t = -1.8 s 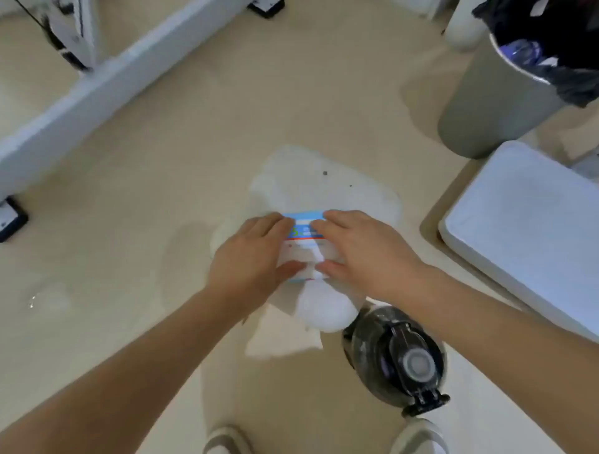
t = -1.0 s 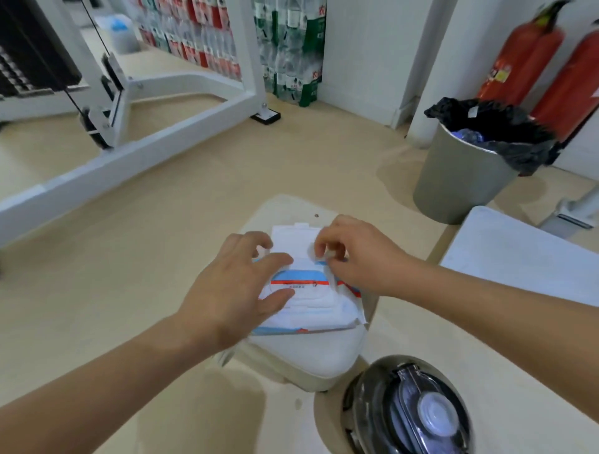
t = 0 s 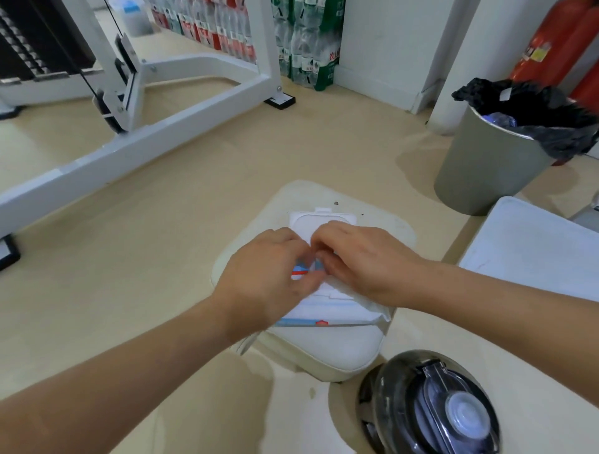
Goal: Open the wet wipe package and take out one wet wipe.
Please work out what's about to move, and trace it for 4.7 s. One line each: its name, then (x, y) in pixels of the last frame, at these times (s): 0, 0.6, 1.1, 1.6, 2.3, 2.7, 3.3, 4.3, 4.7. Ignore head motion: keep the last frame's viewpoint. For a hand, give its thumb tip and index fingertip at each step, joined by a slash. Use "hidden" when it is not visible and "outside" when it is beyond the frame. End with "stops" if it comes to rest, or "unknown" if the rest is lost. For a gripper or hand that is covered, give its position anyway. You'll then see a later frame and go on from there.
blue and white wet wipe package: (320, 288) (313, 291) (314, 290) (329, 292) (316, 284) (314, 288) (308, 282) (312, 275) (312, 286)
left hand: (327, 268)/(314, 269) (294, 262)/(291, 270) (300, 269)/(309, 270) (325, 266)/(324, 269) (298, 257)/(297, 261) (320, 265)/(312, 264) (298, 230)/(290, 251) (292, 231)/(291, 239) (304, 241)/(303, 244)
right hand: (318, 250)/(315, 252) (320, 276)/(324, 283) (326, 275)/(330, 272) (328, 278)/(329, 271) (318, 272)/(318, 267) (328, 270)/(330, 274) (316, 258)/(313, 255) (318, 251)/(327, 247) (318, 277)/(317, 261)

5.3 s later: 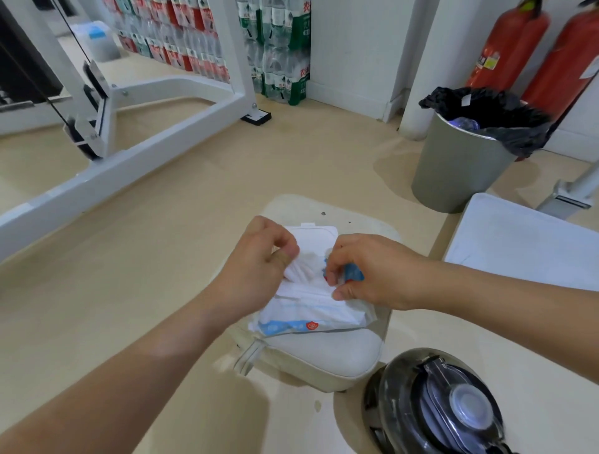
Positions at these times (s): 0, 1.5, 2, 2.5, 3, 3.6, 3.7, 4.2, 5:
blue and white wet wipe package: (313, 298) (310, 295) (313, 292) (319, 287) (328, 283) (345, 280) (341, 287) (344, 301) (335, 303)
white wet wipe: (299, 268) (309, 263) (304, 251) (314, 232) (329, 224) (335, 234) (336, 233) (363, 223) (355, 258)
left hand: (290, 247)/(296, 255) (308, 249)/(296, 258) (307, 255)/(294, 257) (301, 262)/(293, 255) (320, 260)/(287, 265) (316, 275)/(312, 261) (326, 270)/(315, 259) (322, 285)/(314, 273) (292, 336)/(300, 301)
right hand: (330, 296)/(329, 284) (312, 244)/(316, 261) (322, 243)/(317, 247) (344, 206)/(348, 211) (366, 182)/(363, 186) (352, 219)/(334, 227) (350, 222)/(333, 230) (382, 163)/(379, 173) (365, 263)/(332, 230)

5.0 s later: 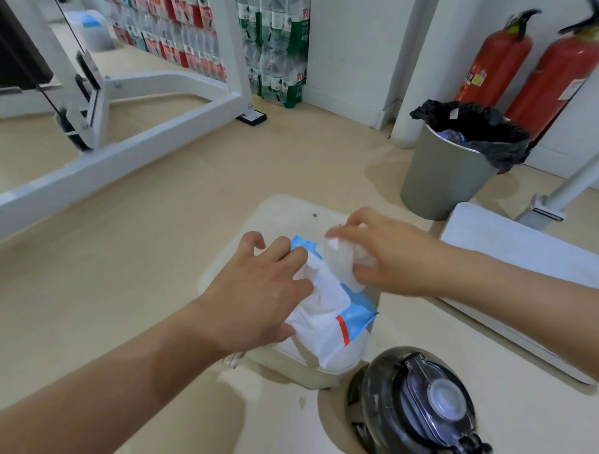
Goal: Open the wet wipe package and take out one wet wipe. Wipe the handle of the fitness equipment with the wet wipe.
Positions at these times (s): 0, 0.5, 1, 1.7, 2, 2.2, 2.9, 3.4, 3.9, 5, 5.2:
blue and white wet wipe package: (324, 300) (313, 266) (305, 275) (297, 272) (331, 282) stops
white wet wipe: (344, 257) (309, 221) (315, 259) (308, 301) (318, 197) (342, 109) hidden hidden hidden hidden hidden
left hand: (282, 331)/(290, 297) (313, 286)/(282, 260) (283, 258)/(276, 230) (261, 298)/(270, 295) (285, 244)/(297, 219) (353, 134)/(326, 141) unknown
right hand: (354, 263)/(324, 231) (320, 223)/(310, 224) (329, 243)/(307, 239) (318, 290)/(316, 283) (315, 195)/(313, 214) (321, 83)/(325, 100) unknown

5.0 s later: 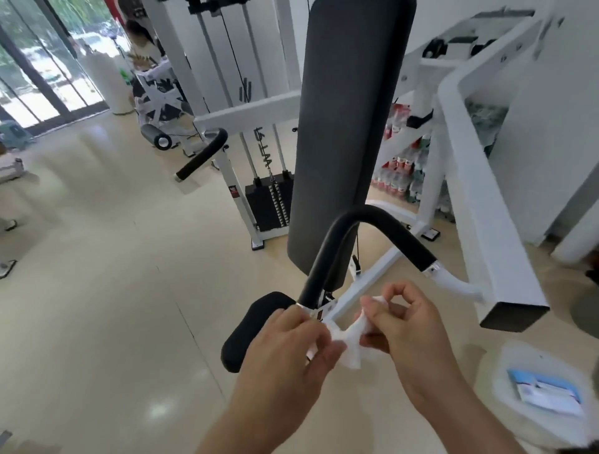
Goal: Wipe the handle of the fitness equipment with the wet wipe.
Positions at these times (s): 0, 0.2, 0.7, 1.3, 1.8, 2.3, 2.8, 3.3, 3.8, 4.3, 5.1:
white wet wipe: (351, 335) (337, 301) (294, 304) (319, 285) (301, 272) (302, 276) (300, 271) (293, 288) (303, 268) (298, 272) (313, 263)
left hand: (346, 340)/(330, 354) (326, 308)/(316, 321) (282, 297)/(280, 306) (288, 288)/(294, 288) (295, 270)/(301, 279) (289, 276)/(294, 286) (291, 293)/(293, 280) (285, 300)/(288, 296) (296, 300)/(302, 268) (301, 294)/(306, 250) (305, 280)/(316, 249)
right hand: (365, 297)/(379, 305) (345, 277)/(349, 285) (309, 308)/(305, 297) (286, 272)/(294, 278) (298, 273)/(298, 277) (302, 283)/(300, 283) (312, 277)/(306, 275) (292, 294)/(294, 295) (311, 261)/(312, 259) (306, 265)/(306, 265) (326, 263)/(322, 255)

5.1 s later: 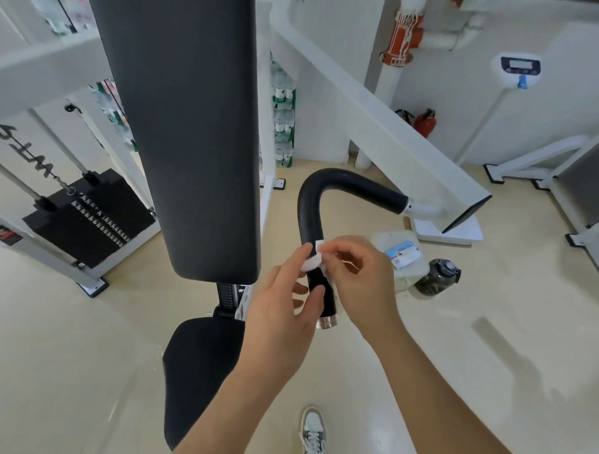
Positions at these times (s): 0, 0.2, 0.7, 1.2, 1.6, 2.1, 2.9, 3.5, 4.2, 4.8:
white wet wipe: (315, 261) (326, 255) (312, 252) (325, 247) (325, 236) (325, 239) (313, 220) (304, 191) (319, 194) (311, 203)
left hand: (322, 285)/(314, 244) (321, 278)/(316, 244) (325, 263)/(327, 247) (326, 248)/(326, 241) (317, 228)/(321, 221) (322, 209)/(325, 204) (307, 234)/(309, 231) (304, 200)/(307, 188) (314, 192)/(313, 189) (309, 199)/(312, 188)
right hand: (326, 253)/(319, 247) (333, 243)/(323, 237) (324, 258)/(313, 240) (330, 266)/(330, 256) (327, 249)/(318, 235) (320, 241)/(320, 228) (311, 244)/(309, 225) (310, 199)/(306, 195) (324, 230)/(315, 216) (320, 198)/(315, 189)

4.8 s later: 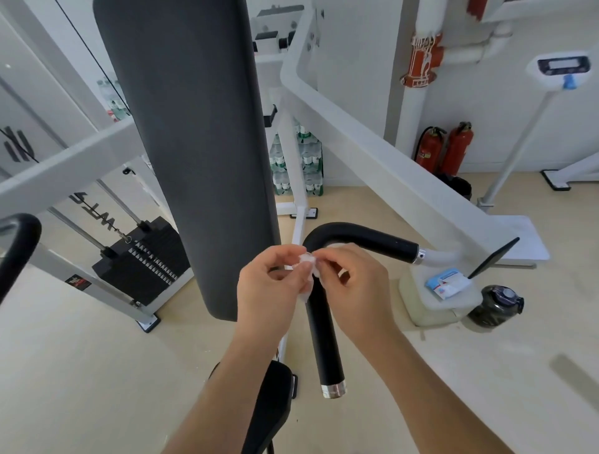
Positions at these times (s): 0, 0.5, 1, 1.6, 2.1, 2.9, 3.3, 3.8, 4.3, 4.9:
white wet wipe: (308, 265) (305, 230) (311, 221) (310, 224) (340, 218) (378, 237) (413, 251) (419, 251) (394, 231) (424, 251)
left hand: (306, 261)/(307, 251) (318, 285)/(306, 252) (320, 284)/(311, 233) (312, 269)/(317, 242) (316, 259)/(322, 225) (365, 250)/(385, 232) (408, 274)/(405, 248) (401, 254)/(402, 246) (377, 223)/(387, 216) (399, 256)/(400, 245)
right hand: (317, 259)/(312, 250) (324, 222)/(326, 231) (317, 252)/(307, 229) (323, 244)/(316, 237) (360, 238)/(353, 231) (394, 243)/(380, 244) (450, 271)/(435, 251) (437, 306)/(427, 283) (433, 290)/(426, 278) (430, 285)/(432, 248)

